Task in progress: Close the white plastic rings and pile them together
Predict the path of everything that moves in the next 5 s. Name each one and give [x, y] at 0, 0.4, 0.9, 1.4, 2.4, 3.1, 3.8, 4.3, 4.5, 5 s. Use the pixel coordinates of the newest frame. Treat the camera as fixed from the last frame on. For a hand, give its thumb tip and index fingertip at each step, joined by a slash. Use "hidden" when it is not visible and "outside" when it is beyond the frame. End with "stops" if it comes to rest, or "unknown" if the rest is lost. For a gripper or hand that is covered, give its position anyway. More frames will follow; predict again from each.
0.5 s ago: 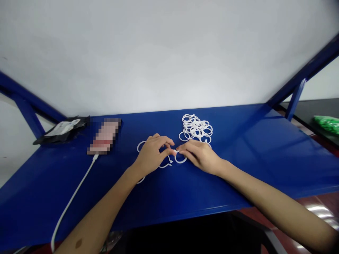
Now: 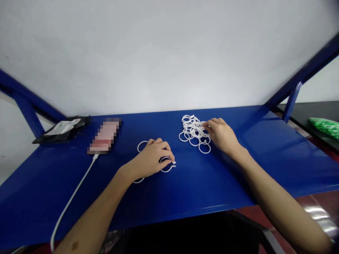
white plastic ring: [167, 164] [173, 153] [179, 151] [180, 155] [198, 131] hidden hidden hidden hidden hidden
white plastic ring: [143, 147] [143, 147] [143, 147] [143, 147] [149, 149] [176, 149] [181, 163] [194, 132] [188, 124] hidden
white plastic ring: [137, 175] [137, 175] [137, 175] [137, 175] [137, 175] [137, 175] [137, 175] [137, 175] [138, 174] [166, 155]
left hand: [171, 159]/[174, 164] [169, 146]/[166, 151] [175, 148]/[175, 147] [177, 148]/[178, 144] [150, 145]/[154, 147] [168, 146]/[167, 148] [176, 152]/[173, 153] [156, 152]/[163, 148] [140, 166]/[152, 158] [164, 148]/[162, 149]
right hand: [206, 126]/[201, 126] [197, 130]/[194, 129] [182, 148]/[181, 148] [182, 149]/[179, 151] [196, 127]/[193, 126] [178, 150]/[180, 151] [180, 158]/[179, 162] [190, 130]/[186, 129] [187, 122]/[185, 122] [186, 136]/[182, 134]

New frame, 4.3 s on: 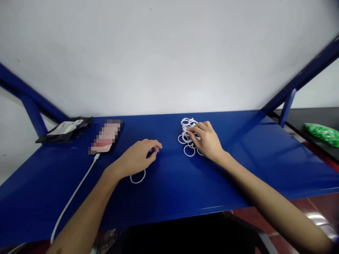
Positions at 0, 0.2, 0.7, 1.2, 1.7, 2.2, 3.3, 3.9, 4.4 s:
white plastic ring: [192, 135] [187, 126] hidden hidden hidden hidden hidden hidden hidden
white plastic ring: [138, 175] [137, 174] [165, 156] [185, 157] [181, 153] [181, 154] [190, 131] hidden hidden
left hand: [155, 153]/[162, 149] [140, 167]/[151, 159] [163, 149]/[161, 151] [170, 140]/[172, 147] [177, 148]/[176, 149] [180, 150]/[172, 153] [170, 146]/[169, 140] [163, 141]/[161, 135] [163, 141]/[161, 135]
right hand: [188, 132]/[185, 131] [186, 125]/[184, 125] [184, 138]/[181, 136] [180, 150]/[176, 151] [181, 147]/[177, 147] [182, 150]/[179, 148] [188, 127]/[186, 124] [199, 126]/[198, 127] [198, 127]/[198, 127]

